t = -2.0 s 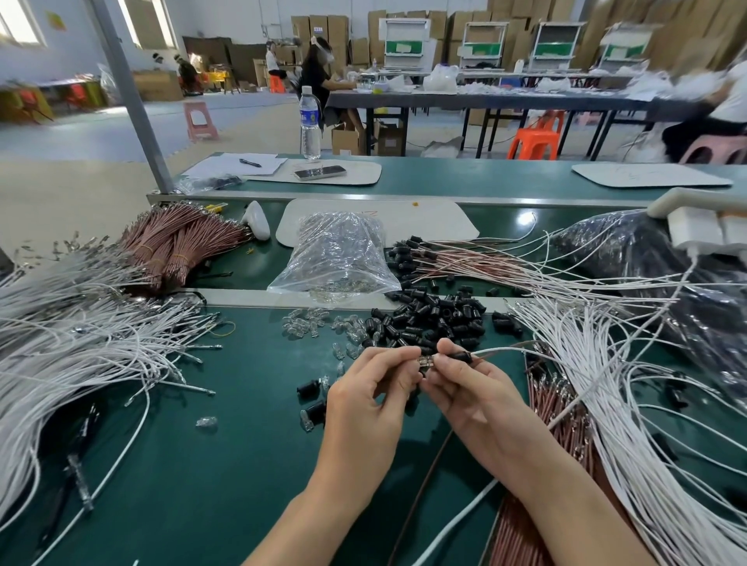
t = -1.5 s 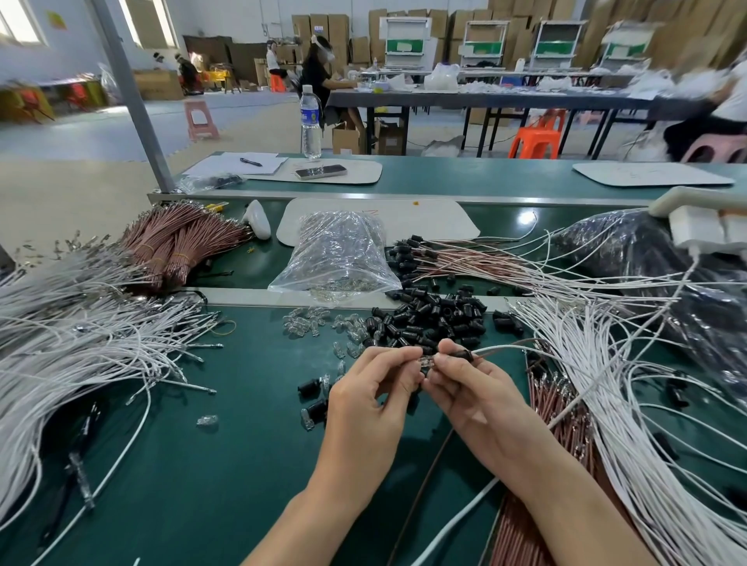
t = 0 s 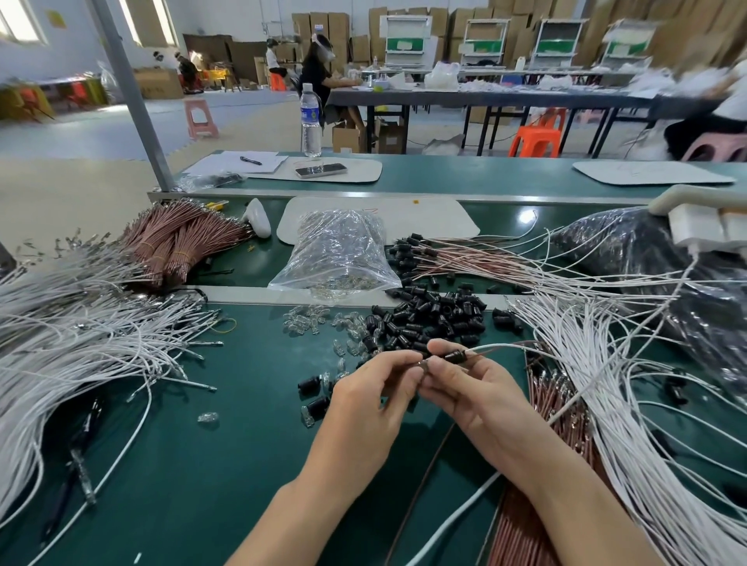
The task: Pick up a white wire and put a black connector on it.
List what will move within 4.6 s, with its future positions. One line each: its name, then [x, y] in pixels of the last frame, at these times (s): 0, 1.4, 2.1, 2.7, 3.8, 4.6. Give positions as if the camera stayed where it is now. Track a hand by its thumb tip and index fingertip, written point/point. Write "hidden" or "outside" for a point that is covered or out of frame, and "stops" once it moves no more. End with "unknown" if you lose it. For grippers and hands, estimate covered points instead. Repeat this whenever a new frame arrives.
black connector with white and brown wires: [454, 357] [444, 353] [447, 353] [421, 353] [396, 363] [391, 357]
left hand: [417, 373]/[426, 356] [417, 374]/[421, 359] [422, 379]/[422, 365] [412, 367]/[412, 357] [415, 354]/[393, 367] [406, 351]/[384, 374]
right hand: [431, 367]/[423, 350] [425, 361]/[418, 347] [428, 368]/[419, 351] [437, 348]/[417, 347] [425, 359]/[418, 358] [429, 354]/[422, 356]

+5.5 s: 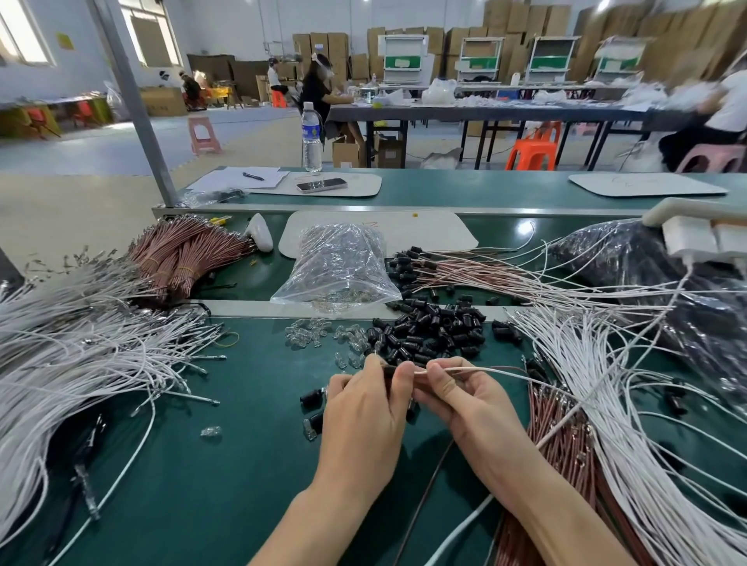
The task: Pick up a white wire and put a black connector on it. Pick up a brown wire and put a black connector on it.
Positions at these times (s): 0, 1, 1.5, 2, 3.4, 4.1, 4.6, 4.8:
black connector with white and brown wires: [390, 372] [389, 377] [388, 377] [328, 329] hidden hidden hidden hidden
brown wire: hidden hidden hidden hidden hidden [396, 379] [343, 333] [359, 339]
black connector: hidden hidden hidden hidden hidden hidden [445, 382] [480, 354]
left hand: [407, 366]/[397, 398] [406, 366]/[396, 397] [403, 374]/[396, 398] [351, 328]/[357, 324] [522, 410]/[490, 412] [378, 319]/[385, 325] [325, 327]/[330, 331] [352, 333]/[358, 335]
right hand: [432, 365]/[420, 367] [416, 370]/[401, 369] [416, 375]/[398, 368] [506, 335]/[484, 330] [557, 334]/[538, 320] [507, 352]/[491, 343] [430, 386]/[429, 378] [470, 354]/[470, 344]

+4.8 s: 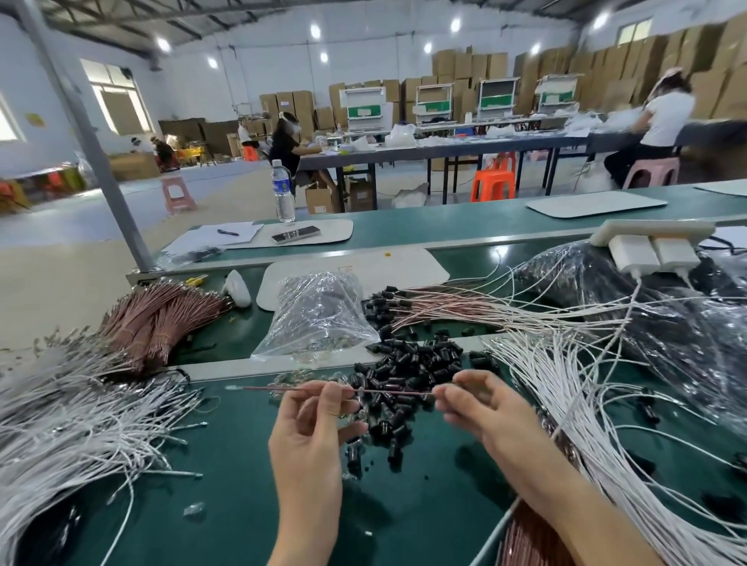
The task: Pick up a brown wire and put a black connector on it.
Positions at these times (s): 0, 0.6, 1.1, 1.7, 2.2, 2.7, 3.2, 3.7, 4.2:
brown wire: [338, 390] [340, 394] [356, 397] [425, 394] [480, 384] [648, 366] [717, 383] [709, 379] [692, 375]
black connector: [458, 389] [456, 388] [453, 395] [458, 387] [452, 393] [572, 363] [602, 370] [594, 371] [590, 370]
left hand: [330, 385]/[336, 387] [339, 390]/[342, 388] [354, 393]/[357, 390] [370, 402]/[374, 397] [400, 414]/[403, 407] [462, 412]/[472, 429] [539, 384]/[523, 393] [537, 385]/[523, 404] [531, 375]/[539, 400]
right hand: [447, 390]/[448, 380] [464, 391]/[448, 377] [453, 399]/[440, 382] [458, 392]/[445, 368] [449, 401]/[435, 371] [560, 355]/[561, 346] [595, 358]/[596, 350] [587, 360]/[585, 350] [583, 356]/[583, 350]

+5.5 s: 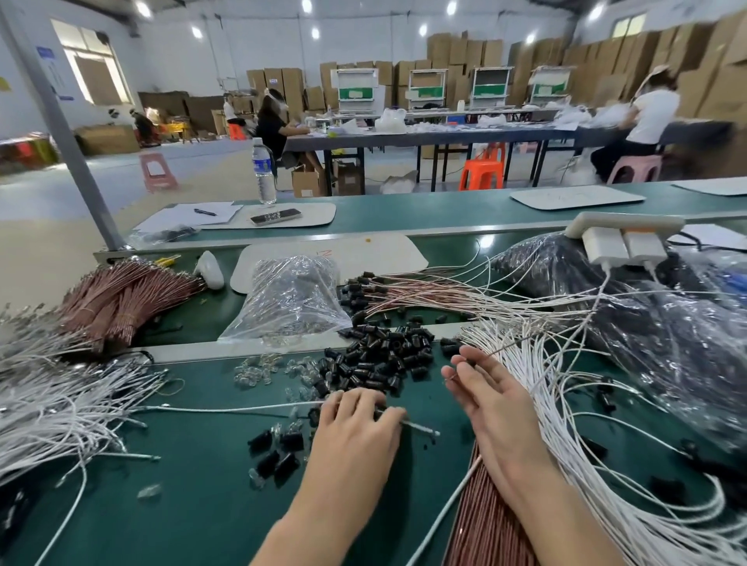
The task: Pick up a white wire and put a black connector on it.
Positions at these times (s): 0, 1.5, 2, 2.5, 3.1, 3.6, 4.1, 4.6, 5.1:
brown wire: [508, 347] [478, 353] [478, 356] [474, 370] [472, 384] [456, 373] [443, 376] [339, 356] [340, 349]
black connector: [466, 365] [432, 376] [428, 380] [421, 387] [411, 393] [399, 398] [380, 385] [277, 355] [275, 355]
white wire: [286, 406] [278, 437] [279, 437] [280, 437] [280, 436] [288, 436] [332, 402] [401, 346] [403, 331]
left hand: [399, 440]/[404, 424] [391, 406]/[393, 403] [386, 405]/[388, 400] [383, 401]/[384, 396] [390, 406]/[387, 403] [397, 408]/[405, 384] [365, 394]/[372, 367] [262, 371]/[263, 346] [262, 371]/[269, 349]
right hand: [458, 368]/[456, 353] [434, 374]/[426, 362] [431, 378]/[425, 368] [418, 386]/[417, 376] [411, 388]/[409, 384] [406, 385]/[393, 386] [461, 357]/[444, 368] [545, 333]/[528, 342] [595, 336]/[565, 332]

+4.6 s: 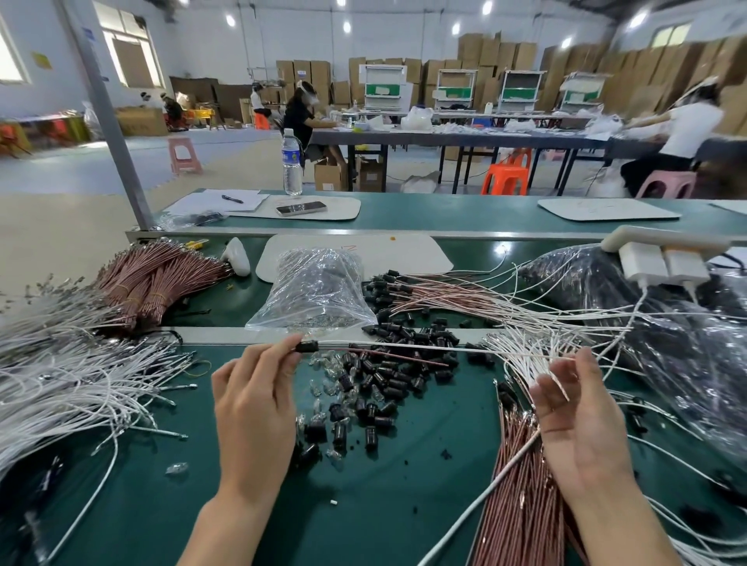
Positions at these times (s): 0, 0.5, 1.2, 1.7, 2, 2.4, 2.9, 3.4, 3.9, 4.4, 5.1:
brown wire: [368, 352] [368, 346] [491, 395] [497, 381] [499, 382] [504, 383] [500, 381] [494, 375] [491, 375] [485, 373] [503, 376]
black connector: [307, 347] [304, 346] [421, 393] [438, 387] [451, 386] [452, 387] [446, 388] [445, 388] [440, 390] [440, 390] [459, 385]
white wire: [432, 348] [433, 333] [487, 361] [485, 353] [497, 358] [502, 357] [489, 342] [494, 341] [491, 340] [490, 335] [503, 345]
left hand: [292, 361]/[294, 336] [291, 361]/[298, 340] [408, 403]/[410, 381] [406, 406]/[412, 409] [405, 404]/[410, 398] [401, 405]/[412, 396] [405, 404]/[409, 408] [401, 401]/[410, 404] [406, 407]/[413, 409] [408, 408]/[413, 412] [309, 385]/[314, 376]
right hand: [582, 347]/[563, 355] [635, 355]/[603, 348] [433, 387]/[415, 378] [433, 390]/[421, 378] [432, 398]/[429, 380] [432, 398]/[430, 379] [422, 398]/[423, 382] [423, 397]/[423, 381] [419, 403]/[420, 383] [416, 403]/[406, 387] [436, 394]/[420, 386]

